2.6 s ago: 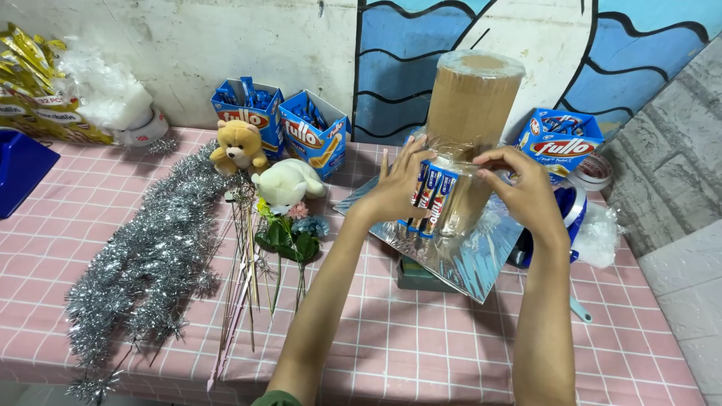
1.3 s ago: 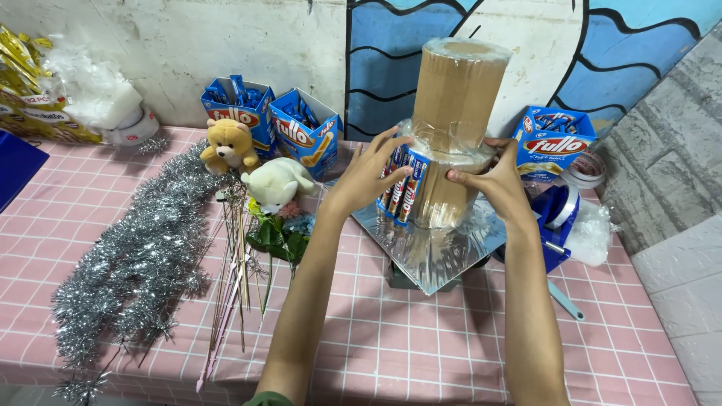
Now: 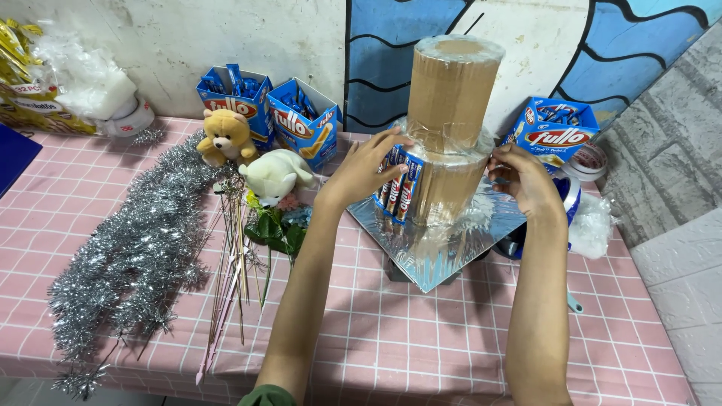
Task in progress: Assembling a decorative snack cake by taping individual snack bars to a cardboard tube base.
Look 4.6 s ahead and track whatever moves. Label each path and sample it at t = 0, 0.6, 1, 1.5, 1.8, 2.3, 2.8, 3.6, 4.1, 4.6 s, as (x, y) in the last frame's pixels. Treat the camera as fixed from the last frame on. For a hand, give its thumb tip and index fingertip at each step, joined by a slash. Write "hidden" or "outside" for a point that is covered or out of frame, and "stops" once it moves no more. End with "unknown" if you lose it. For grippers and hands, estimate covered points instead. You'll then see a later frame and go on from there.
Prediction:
blue Fullo snack bar: hidden hidden hidden hidden hidden hidden (360, 129) (445, 178) (468, 183) (446, 199)
left hand: (409, 168)/(412, 142) (409, 173)/(411, 142) (397, 180)/(406, 136) (303, 86)/(312, 76) (291, 98)/(292, 96) (296, 90)/(294, 87) (368, 110)/(357, 102) (447, 202)/(439, 171) (461, 219)/(455, 185) (434, 176)/(438, 153)
right hand: (493, 149)/(494, 159) (498, 145)/(512, 139) (448, 150)/(450, 144) (450, 148)/(448, 143) (448, 146)/(446, 145) (447, 146)/(445, 148) (446, 149)/(445, 146) (469, 152)/(473, 152) (494, 150)/(497, 151) (459, 160)/(463, 154)

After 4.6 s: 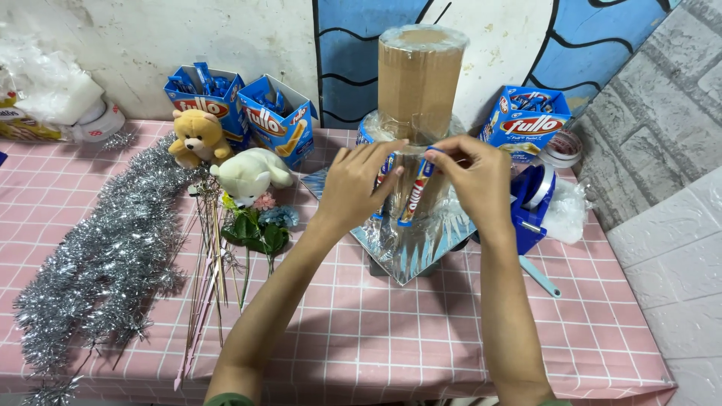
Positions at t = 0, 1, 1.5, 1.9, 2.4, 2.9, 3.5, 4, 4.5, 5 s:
blue Fullo snack bar: (416, 192) (392, 189) stops
blue tape dispenser: (530, 209) (530, 209) (530, 209) (530, 209) (530, 209) (530, 209) (530, 209) (530, 209) (530, 212) (526, 195)
left hand: (404, 169)/(406, 146) (385, 212)/(391, 145) (386, 213)/(392, 144) (381, 216)/(391, 143) (391, 218)/(392, 143) stops
right hand: (427, 152)/(431, 147) (392, 163)/(407, 159) (395, 158)/(406, 155) (397, 156)/(407, 156) (404, 154)/(411, 152) (556, 190)/(556, 198) (543, 215)/(541, 217) (530, 238)/(533, 241) (503, 227)/(559, 215) (513, 219)/(571, 192)

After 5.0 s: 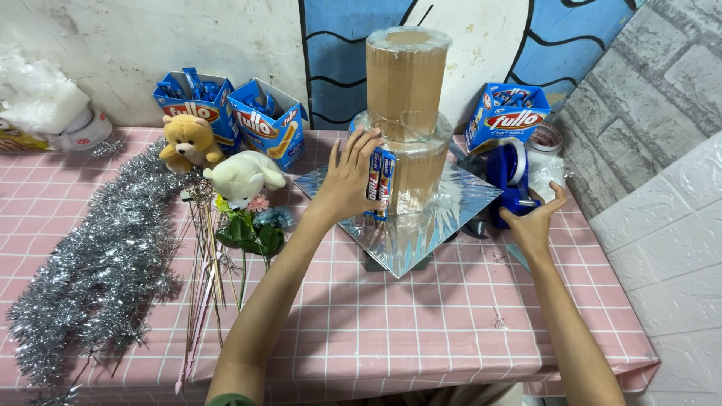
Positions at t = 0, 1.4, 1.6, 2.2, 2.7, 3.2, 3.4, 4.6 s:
piece of clear tape: hidden (399, 126) (400, 127) (395, 143) (381, 144) (379, 147) (379, 145) (385, 144)
right hand: (499, 210)/(552, 182) (391, 137)/(400, 107) (392, 138)/(398, 113) (393, 156)/(396, 147) (377, 147)/(382, 137) (379, 155)/(378, 140) (382, 153)/(382, 140) (387, 141)/(392, 142)

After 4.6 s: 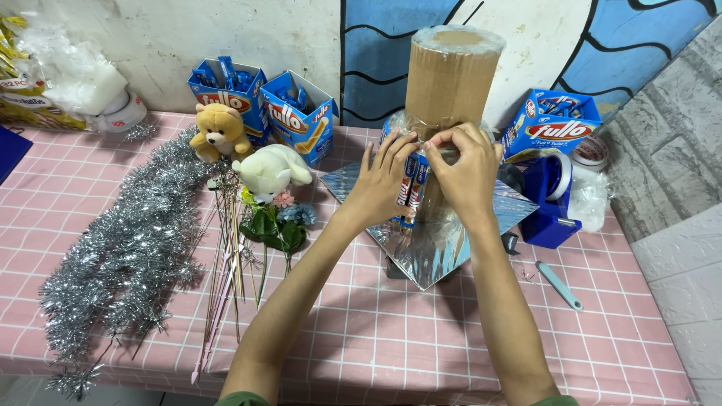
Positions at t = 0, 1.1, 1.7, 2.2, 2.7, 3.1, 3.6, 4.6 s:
right hand: (426, 146)/(432, 147) (453, 153)/(431, 157) (600, 159)/(586, 144) (569, 209)/(563, 217) (573, 214)/(569, 213) (575, 230)/(571, 235) (570, 242)/(569, 245) (558, 224)/(612, 214)

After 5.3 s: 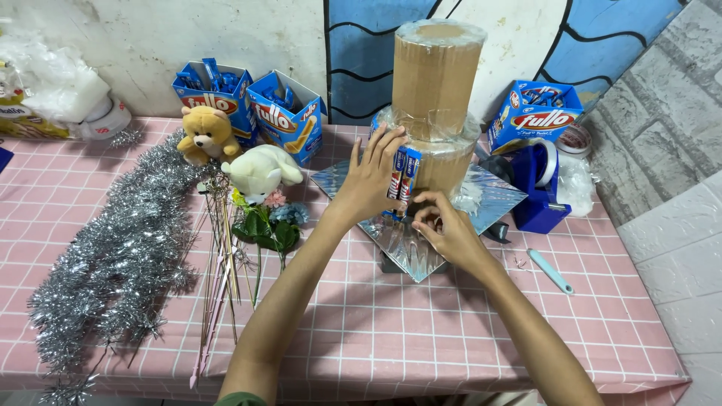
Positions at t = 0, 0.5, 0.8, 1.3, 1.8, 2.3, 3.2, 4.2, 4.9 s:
blue Fullo snack bar: (406, 187) (404, 185) (405, 187) (405, 188) (403, 188) (402, 188) (402, 189) (403, 190) (386, 184)
left hand: (400, 212)/(405, 139) (400, 212)/(405, 138) (401, 211)/(405, 139) (401, 212)/(405, 139) (401, 212)/(406, 138) (402, 211)/(405, 138) (401, 211)/(406, 139) (400, 210)/(407, 139) (394, 184)/(398, 136)
right hand: (417, 225)/(417, 198) (407, 222)/(419, 204) (404, 220)/(417, 203) (414, 218)/(426, 214) (412, 215)/(426, 216) (411, 216)/(426, 215) (413, 213)/(429, 215) (428, 216)/(435, 218) (493, 230)/(470, 215)

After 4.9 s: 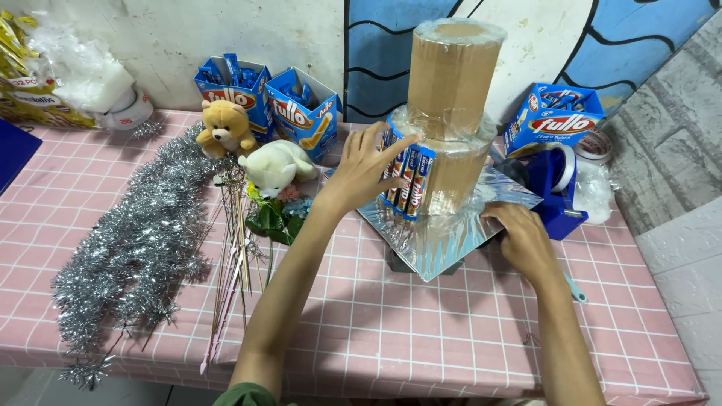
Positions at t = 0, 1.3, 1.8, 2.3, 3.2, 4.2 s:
blue Fullo snack bar: hidden hidden hidden hidden (352, 99) (420, 171)
left hand: (408, 180)/(415, 132) (398, 168)/(393, 124) (354, 103)/(357, 82) (311, 92)/(289, 88) (330, 65)/(327, 62) (418, 133)/(420, 119)
right hand: (507, 231)/(484, 214) (469, 157)/(443, 146) (440, 146)/(438, 136) (438, 143)/(439, 140) (445, 131)/(443, 128) (408, 170)/(412, 191)

